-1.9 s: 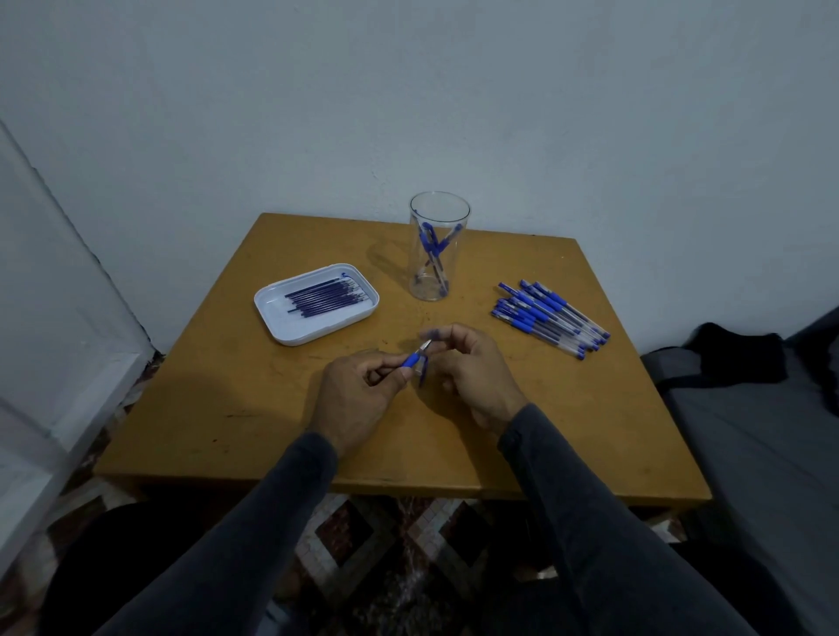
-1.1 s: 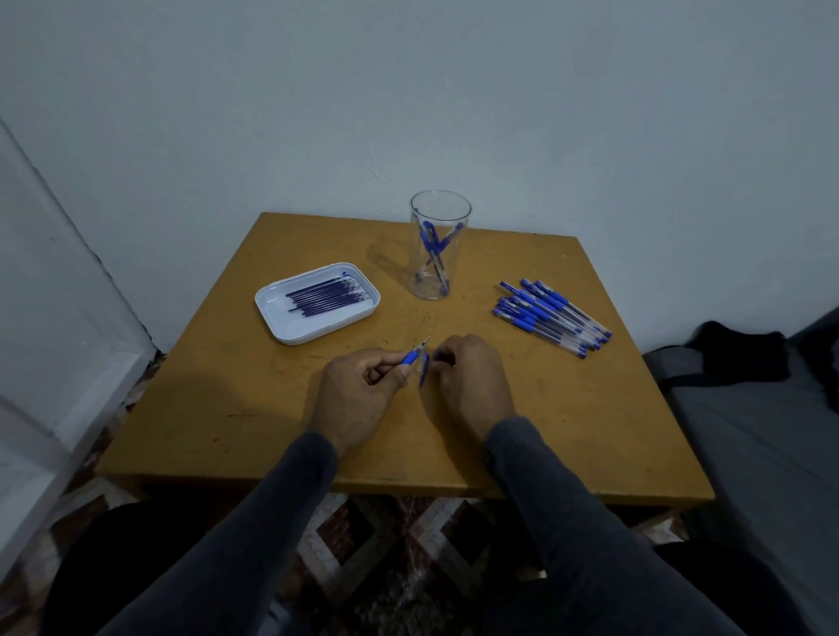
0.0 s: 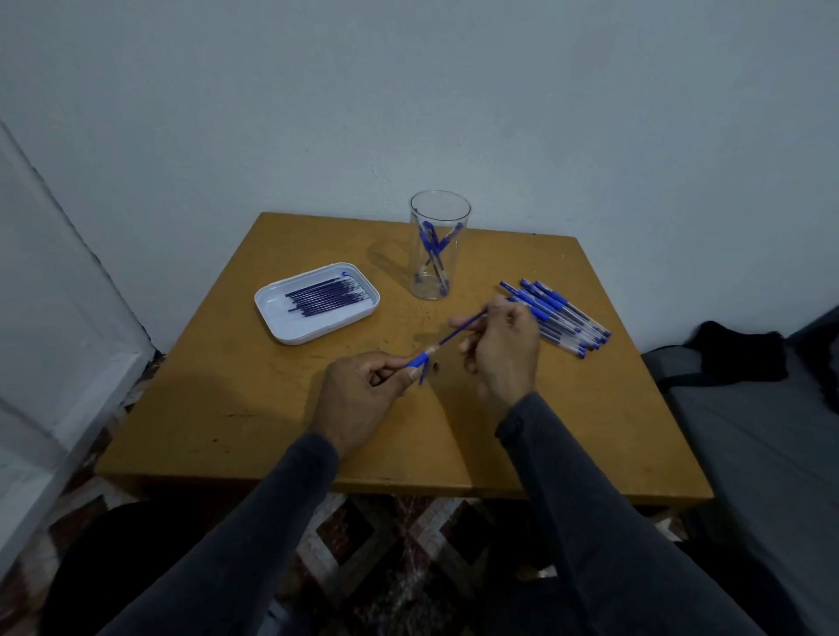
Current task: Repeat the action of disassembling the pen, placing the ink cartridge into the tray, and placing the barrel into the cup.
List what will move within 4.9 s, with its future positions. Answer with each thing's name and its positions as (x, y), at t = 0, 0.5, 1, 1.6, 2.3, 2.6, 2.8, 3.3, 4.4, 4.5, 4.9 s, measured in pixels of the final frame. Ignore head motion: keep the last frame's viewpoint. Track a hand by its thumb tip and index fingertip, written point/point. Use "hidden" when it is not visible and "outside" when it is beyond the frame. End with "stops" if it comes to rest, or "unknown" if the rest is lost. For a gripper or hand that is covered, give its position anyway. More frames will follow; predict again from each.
clear pen barrel with blue grip: (408, 366) (408, 363) (408, 364) (407, 364) (284, 320) (236, 324) (236, 326) (241, 327) (398, 344) (402, 345) (400, 355)
thin blue ink cartridge: (461, 328) (512, 354) (497, 370) (498, 370) (501, 377) hidden hidden hidden hidden hidden hidden
thin blue ink cartridge: hidden hidden hidden hidden hidden hidden hidden (309, 299) (466, 297) stops
left hand: (415, 369)/(417, 360) (414, 369)/(417, 359) (413, 369)/(416, 359) (411, 367)/(415, 357) (285, 323)/(287, 322) (238, 325)/(243, 328) (238, 328)/(239, 325) (240, 328)/(242, 325) (401, 348)/(404, 344) (405, 351)/(409, 345) (403, 358)/(406, 348)
right hand: (499, 300)/(483, 310) (504, 353)/(498, 362) (476, 370)/(495, 372) (479, 374)/(498, 373) (356, 307)/(352, 301) (325, 301)/(315, 301) (323, 308)/(316, 307) (319, 311)/(314, 307) (458, 307)/(450, 313) (460, 310)/(454, 314) (456, 307)/(450, 319)

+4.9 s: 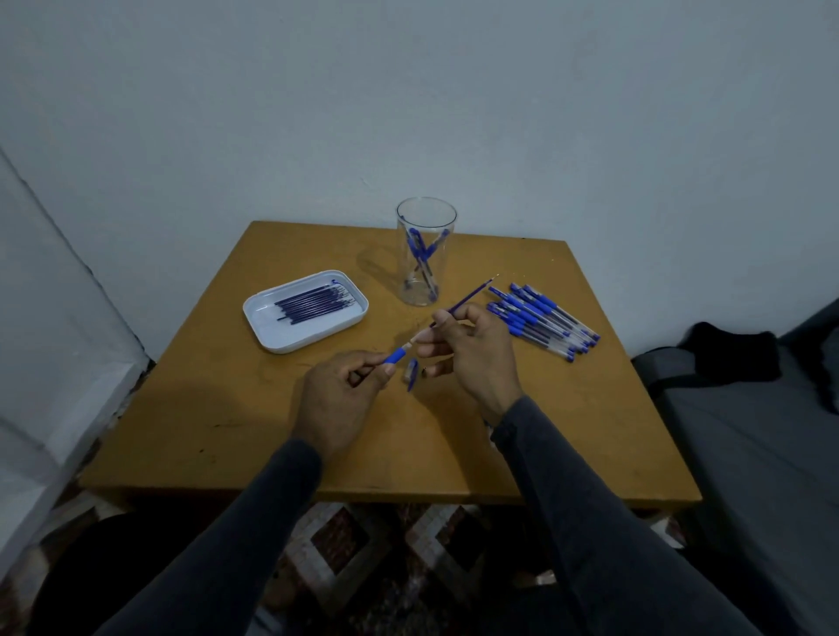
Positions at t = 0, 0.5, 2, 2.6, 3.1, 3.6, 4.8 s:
thin blue ink cartridge: (452, 309) (452, 312) (415, 348) hidden hidden hidden hidden
right hand: (443, 313)/(436, 326) (440, 316)/(435, 328) (430, 364)/(427, 356) (422, 351)/(419, 349) (417, 346)/(417, 354) (417, 327)/(422, 365) (404, 364)/(410, 360)

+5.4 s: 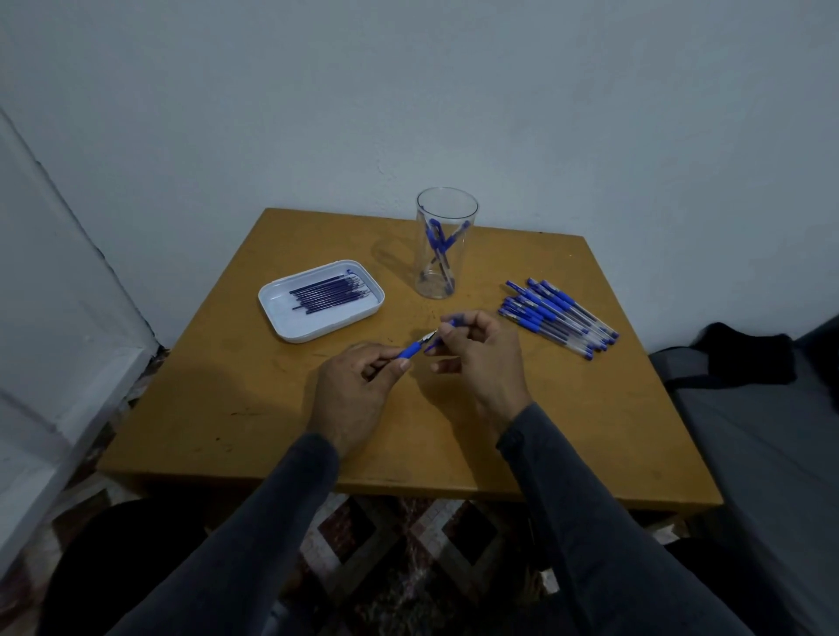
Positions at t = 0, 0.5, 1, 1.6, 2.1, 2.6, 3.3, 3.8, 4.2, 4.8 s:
clear pen barrel with blue grip: (401, 355) (406, 358) (408, 363) (444, 304) (477, 169) (447, 232) hidden hidden hidden hidden
blue and clear pen cap: (451, 324) (440, 333) (441, 338) (480, 268) (511, 138) hidden hidden hidden hidden hidden
clear pen barrel with blue grip: hidden hidden hidden hidden hidden hidden hidden hidden (531, 332) (458, 353)
blue and clear pen cap: hidden hidden hidden hidden hidden hidden hidden hidden (507, 321) (438, 304)
left hand: (403, 359)/(405, 348) (405, 362)/(408, 349) (409, 368)/(413, 354) (411, 356)/(402, 319) (445, 335)/(438, 311) (445, 338)/(439, 314) (445, 338)/(440, 317) (445, 338)/(439, 315) (447, 340)/(440, 314) (414, 343)/(416, 338)
right hand: (446, 327)/(443, 321) (437, 334)/(436, 329) (436, 343)/(434, 343) (473, 270)/(477, 253) (504, 144)/(508, 124) (461, 196)/(460, 199) (525, 304)/(522, 301) (529, 323)/(529, 311) (525, 330)/(525, 310) (439, 317)/(446, 327)

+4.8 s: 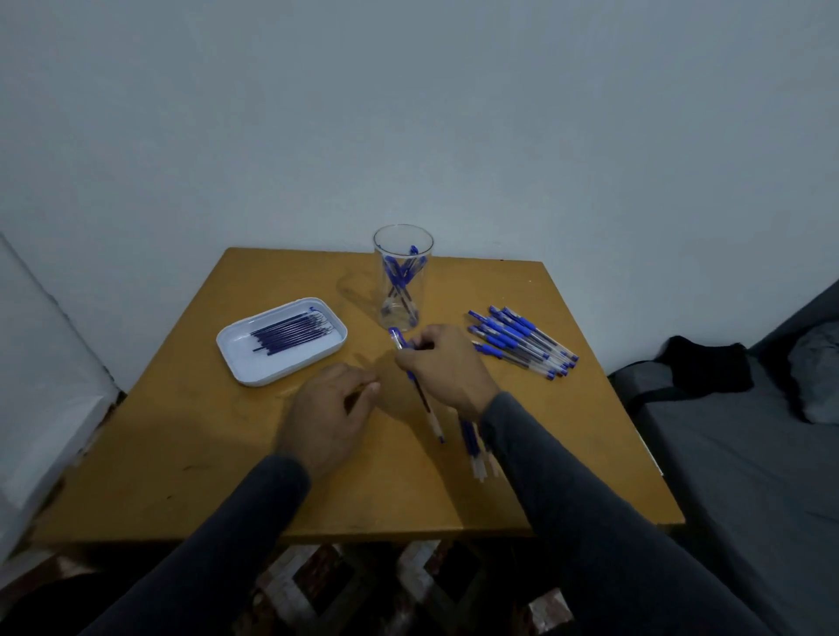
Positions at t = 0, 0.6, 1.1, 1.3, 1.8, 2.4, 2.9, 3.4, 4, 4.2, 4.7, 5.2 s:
clear pen barrel with blue grip: (419, 388) (370, 402) (372, 406) (373, 407) (357, 393) (363, 403) (369, 411) (366, 408) stops
blue and clear pen cap: (397, 340) (397, 381) (401, 384) (401, 387) (410, 388) (392, 396) stops
small metal pen tip: hidden hidden hidden hidden (374, 371) (388, 381) (393, 397) (391, 391) (392, 392) (394, 389) (406, 375) (394, 409)
left hand: (375, 381)/(378, 374) (373, 400)/(378, 390) (374, 404)/(382, 409) (372, 405)/(381, 411) (357, 393)/(361, 377) (368, 408)/(366, 380) (373, 413)/(376, 388) (371, 409)/(373, 386) (370, 411)/(374, 387) (370, 410)/(374, 387) (366, 405)/(369, 385) (365, 404)/(367, 384)
right hand: (398, 354)/(406, 362) (386, 386)/(381, 386) (394, 384)/(388, 387) (396, 385)/(389, 387) (408, 380)/(404, 376) (400, 369)/(392, 388) (387, 377)/(395, 393) (395, 378)/(399, 395) (389, 377)/(395, 389) (397, 391)/(385, 373) (414, 375)/(404, 371) (391, 408)/(389, 398)

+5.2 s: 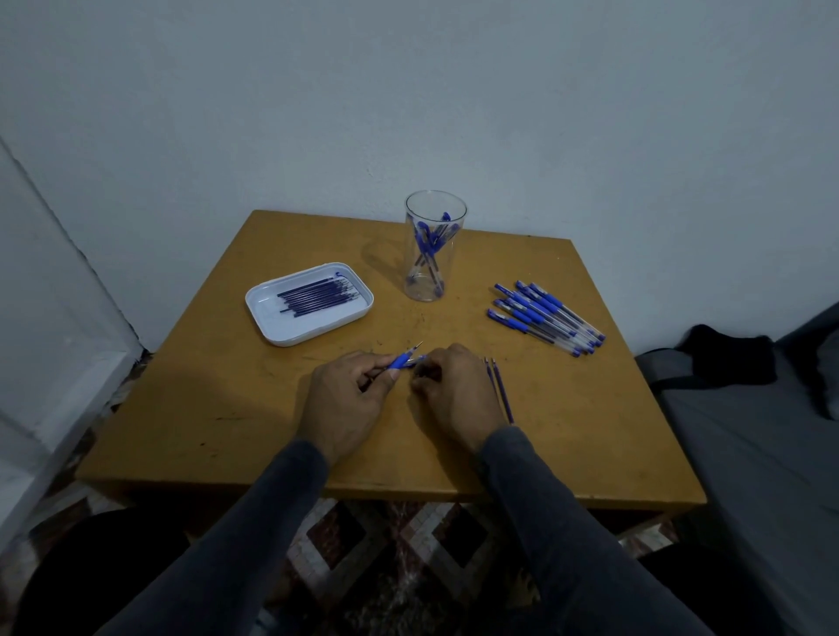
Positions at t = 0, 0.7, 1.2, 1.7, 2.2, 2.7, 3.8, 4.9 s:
clear pen barrel with blue grip: (392, 366) (394, 363) (400, 367) (399, 369) (399, 369) (400, 369) (300, 323) (222, 325)
thin blue ink cartridge: (414, 349) (424, 338) (507, 343) (509, 373) (501, 378) (499, 380) (497, 381) hidden
left hand: (393, 368)/(395, 349) (395, 366)/(396, 341) (399, 370)/(397, 346) (399, 371)/(396, 348) (399, 371)/(397, 349) (399, 371)/(398, 347) (298, 325)/(296, 308) (219, 324)/(220, 309)
right hand: (417, 375)/(414, 365) (438, 330)/(424, 334) (511, 343)/(507, 330) (515, 373)/(504, 385) (509, 375)/(508, 368) (508, 370)/(505, 369) (373, 314)/(369, 310) (296, 291)/(286, 287)

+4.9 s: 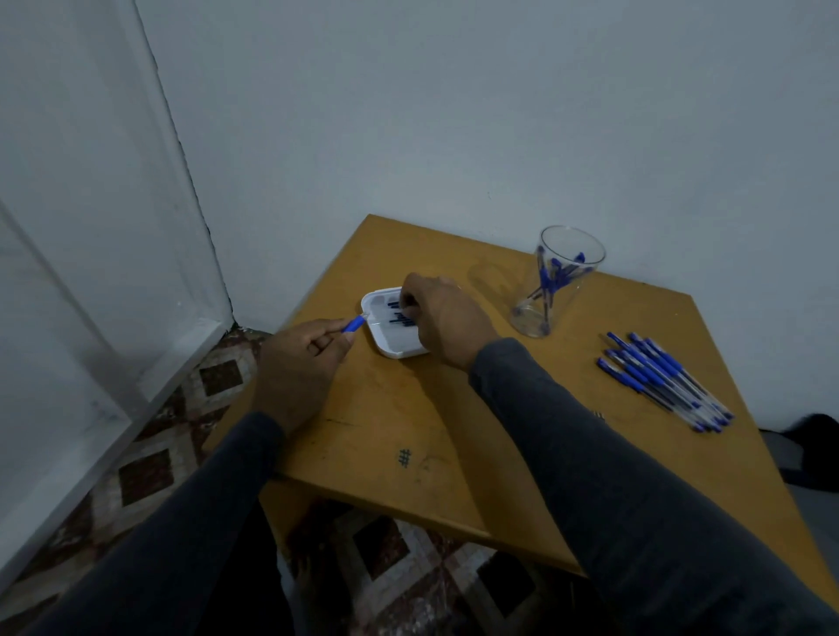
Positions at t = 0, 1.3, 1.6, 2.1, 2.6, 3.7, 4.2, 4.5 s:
clear pen barrel with blue grip: (347, 329) (511, 406) (510, 407) (509, 406) (509, 408) (511, 413) stops
small metal pen tip: (529, 426) (529, 426) (529, 426) (529, 426) (526, 422) (554, 408) (546, 408) (547, 412)
thin blue ink cartridge: (397, 306) (593, 376) (589, 381) (541, 393) hidden hidden hidden hidden
left hand: (346, 328)/(347, 313) (511, 409)/(516, 388) (510, 413)/(515, 392) (507, 408)/(510, 386) (508, 411)/(511, 389) (512, 415)/(518, 396) stops
right hand: (416, 307)/(407, 301) (576, 378)/(565, 385) (565, 386)/(553, 394) (596, 367)/(562, 389) (519, 419)/(520, 404) (546, 400)/(541, 394) (540, 398)/(542, 412) (540, 395)/(540, 405)

